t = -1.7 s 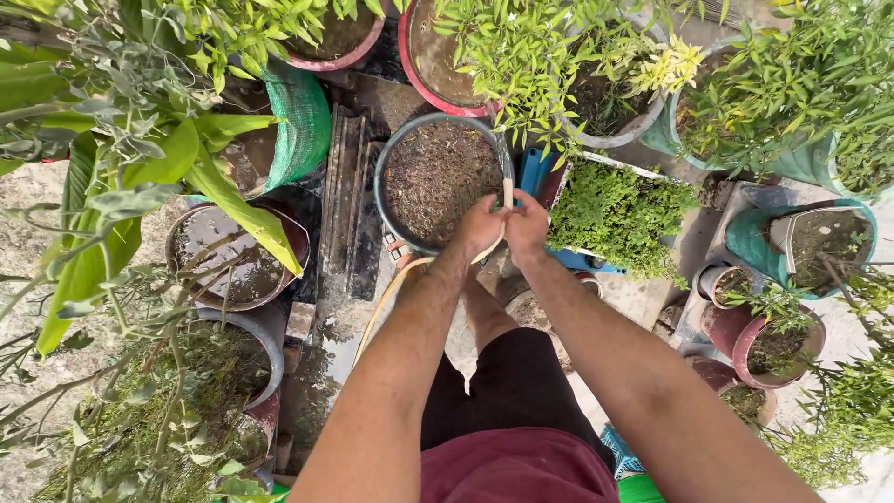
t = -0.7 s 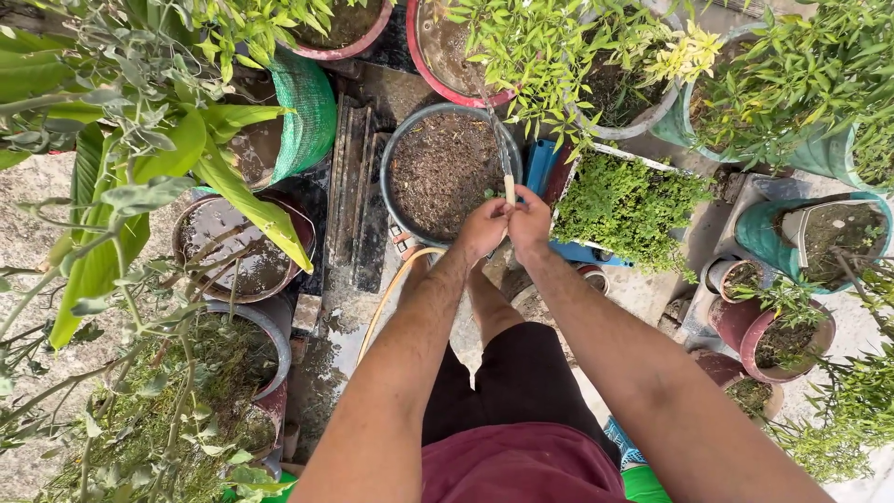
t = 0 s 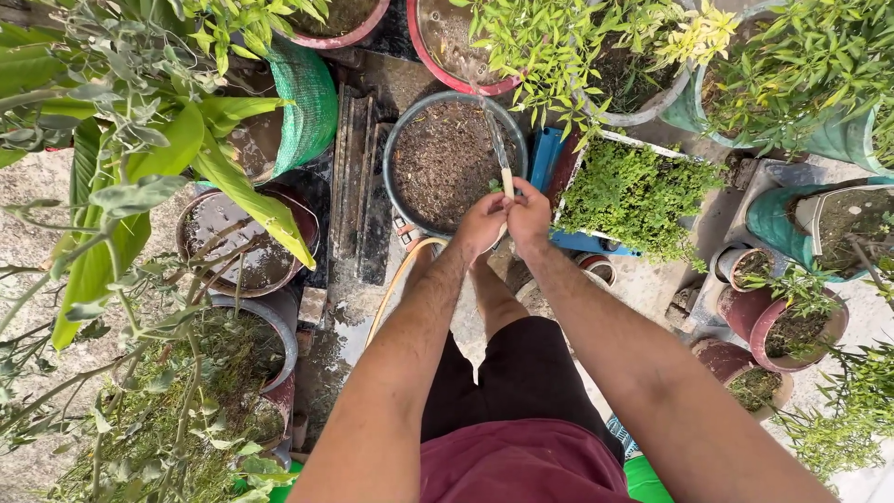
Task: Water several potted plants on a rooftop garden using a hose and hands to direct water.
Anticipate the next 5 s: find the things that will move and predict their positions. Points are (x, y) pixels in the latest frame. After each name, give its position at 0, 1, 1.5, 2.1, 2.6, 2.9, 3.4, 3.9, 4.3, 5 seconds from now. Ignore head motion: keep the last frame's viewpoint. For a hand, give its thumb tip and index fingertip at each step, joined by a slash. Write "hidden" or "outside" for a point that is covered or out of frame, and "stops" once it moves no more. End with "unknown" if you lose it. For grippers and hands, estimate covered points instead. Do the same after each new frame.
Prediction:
pale yellow garden hose: (496, 240) (485, 217) (477, 218) (542, 248) (508, 259) (513, 257) (520, 256) (592, 239) (583, 250) (578, 264)
left hand: (508, 208)/(506, 194) (492, 192)/(492, 179) (482, 191)/(482, 178) (527, 248)/(527, 231) (599, 253)/(600, 237) (601, 254)/(598, 235) (603, 251)/(601, 232) (597, 247)/(597, 223) (577, 255)/(575, 242) (571, 274)/(569, 261)
right hand: (507, 203)/(510, 179) (491, 184)/(492, 160) (483, 182)/(484, 162) (589, 217)/(598, 199) (591, 249)/(601, 232) (592, 245)/(604, 228) (597, 238)/(609, 223) (615, 220)/(628, 204) (606, 230)/(617, 212) (596, 242)/(603, 222)

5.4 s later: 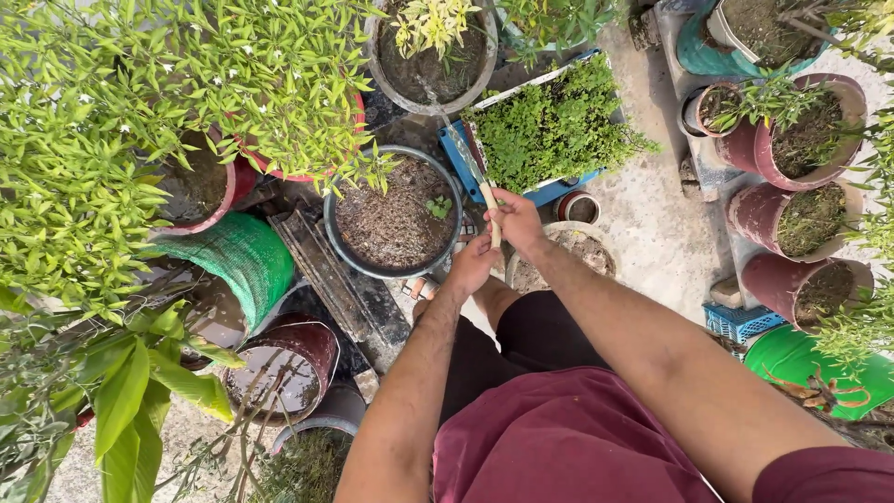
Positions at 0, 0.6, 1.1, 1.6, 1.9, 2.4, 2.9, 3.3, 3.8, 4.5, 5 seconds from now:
pale yellow garden hose: (496, 238) (514, 242) (519, 240) (516, 242) (505, 241) (475, 225) (470, 227) (501, 223) (503, 206) (503, 234) (505, 239)
left hand: (498, 251)/(493, 237) (516, 255)/(513, 244) (517, 254)/(511, 241) (516, 255)/(509, 242) (509, 255)/(501, 242) (484, 233)/(472, 217) (475, 248)/(464, 233) (493, 215)/(480, 199) (498, 217)/(484, 201) (494, 227)/(480, 212) (495, 236)/(481, 220)
right hand: (491, 211)/(486, 190) (512, 215)/(510, 193) (523, 208)/(524, 186) (520, 209)/(520, 188) (507, 205)/(507, 184) (476, 180)/(474, 157) (470, 175)/(468, 154) (510, 180)/(509, 159) (512, 167)/(516, 144) (509, 188)/(511, 168) (509, 196)/(510, 175)

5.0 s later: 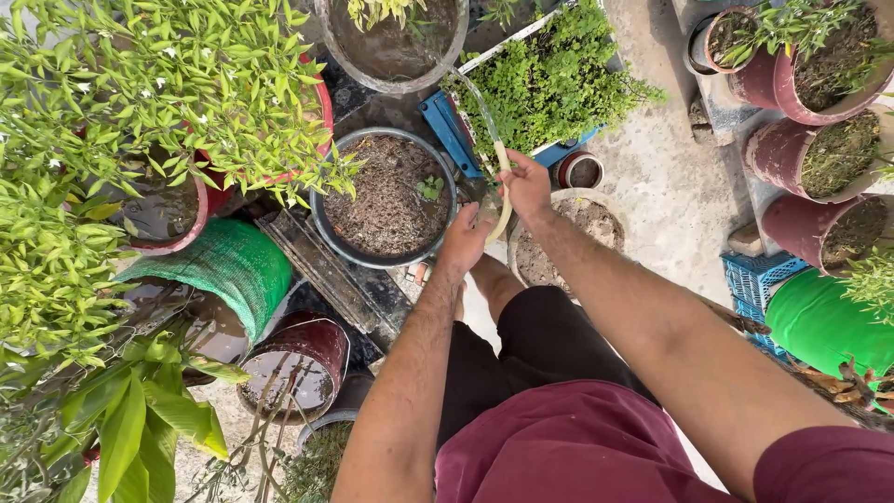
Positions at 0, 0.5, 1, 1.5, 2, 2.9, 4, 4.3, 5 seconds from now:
pale yellow garden hose: (501, 222) (495, 230) (521, 183) (541, 171) (582, 178) (561, 164) (528, 171) (559, 169) (562, 187)
left hand: (489, 221)/(474, 204) (485, 239)/(475, 223) (521, 225)/(506, 198) (530, 199)/(512, 176) (570, 190)/(570, 200) (545, 188)/(533, 200) (518, 200)/(512, 214) (542, 195)/(543, 209) (540, 218)/(539, 235)
right hand: (501, 174)/(500, 151) (496, 183)/(498, 152) (552, 132)/(571, 99) (596, 68)/(611, 28) (635, 53)/(646, 19) (615, 48)/(627, 18) (543, 55)/(542, 19) (600, 52)/(605, 16) (621, 55)/(624, 34)

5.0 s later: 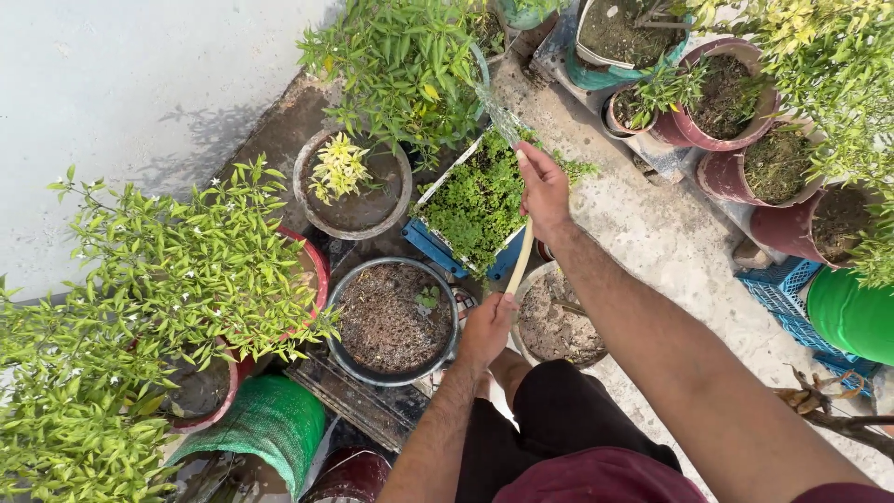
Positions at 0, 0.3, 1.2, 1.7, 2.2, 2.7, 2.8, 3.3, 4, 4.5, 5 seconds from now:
pale yellow garden hose: (518, 268) (518, 283) (504, 295) (482, 281) (500, 239) (510, 252) (514, 247) (523, 213) stops
left hand: (510, 299)/(517, 313) (508, 312)/(510, 324) (498, 327)/(497, 332) (471, 309)/(472, 314) (493, 263)/(497, 268) (505, 278)/(503, 288) (507, 272)/(505, 281) (516, 234)/(515, 239) stops
right hand: (521, 161)/(519, 145) (529, 169)/(527, 150) (516, 178)/(514, 157) (495, 166)/(497, 152) (492, 136)/(488, 125) (491, 158)/(485, 147) (508, 150)/(503, 140) (555, 102)/(554, 89) (544, 102)/(541, 91) stops

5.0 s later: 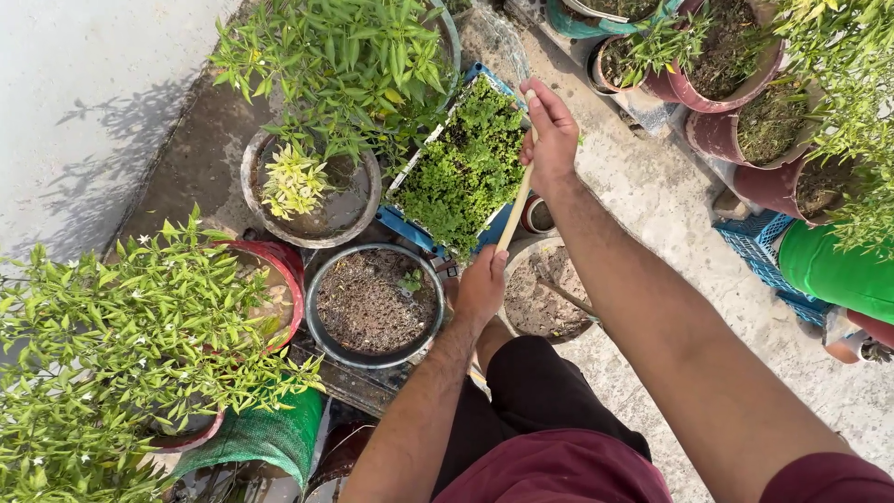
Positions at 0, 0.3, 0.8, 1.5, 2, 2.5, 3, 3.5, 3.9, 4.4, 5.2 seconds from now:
pale yellow garden hose: (508, 231) (513, 260) (532, 299) (548, 410) (573, 441) (532, 433) (523, 364) (534, 325) (458, 367) (506, 349) (497, 327)
left hand: (504, 254)/(504, 255) (510, 279)/(507, 285) (521, 318)/(516, 321) (536, 442)/(530, 441) (565, 473)/(560, 464) (526, 464)/(522, 458) (521, 387)/(522, 372) (534, 336)/(528, 330) (532, 314)/(534, 312) (510, 290)/(515, 281) (501, 231)/(503, 221)
right hand: (534, 101)/(530, 82) (504, 140)/(493, 127) (543, 198)/(532, 183) (570, 320)/(563, 303) (572, 349)/(565, 330) (545, 333)/(539, 315) (542, 299)/(539, 279) (556, 260)/(553, 247) (546, 267)/(539, 255) (532, 278)/(525, 265) (522, 261)/(516, 243)

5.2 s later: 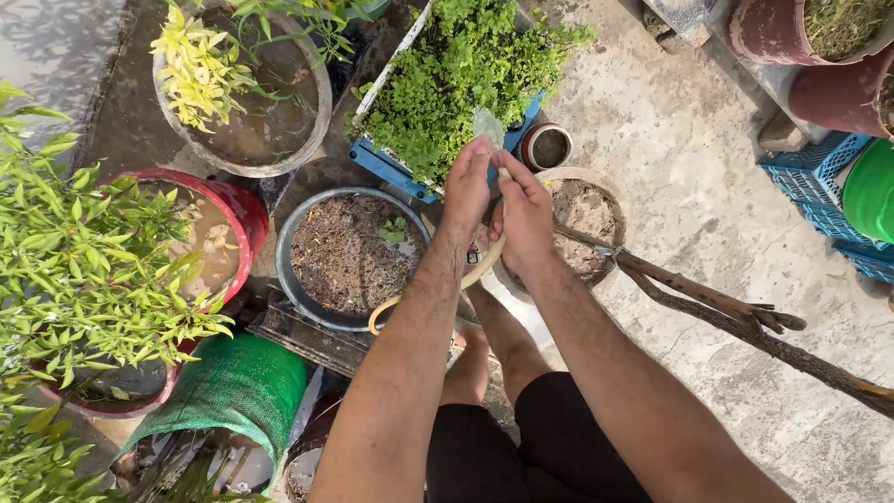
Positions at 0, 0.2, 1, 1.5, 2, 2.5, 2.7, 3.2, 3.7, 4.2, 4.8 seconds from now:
pale yellow garden hose: (478, 271) (480, 267) (424, 294) (426, 316) (435, 306) (456, 293) (455, 307) (438, 351) (439, 348) (424, 322) (424, 298)
left hand: (481, 148)/(487, 139) (481, 154)/(482, 138) (472, 209)/(486, 197) (480, 238)/(493, 229) (503, 237)/(514, 229) (538, 235)/(543, 221) (530, 258)/(531, 241) (506, 289)/(508, 277) (501, 286)/(504, 275) (475, 258)/(475, 244) (485, 231)/(488, 218)
right hand: (504, 178)/(498, 158) (512, 164)/(505, 143) (474, 165)/(464, 148) (483, 197)/(475, 181) (527, 197)/(526, 176) (571, 185)/(569, 162) (549, 204)/(544, 185) (504, 239)/(496, 227) (498, 239)/(490, 227) (463, 205)/(452, 194) (483, 171)/(473, 154)

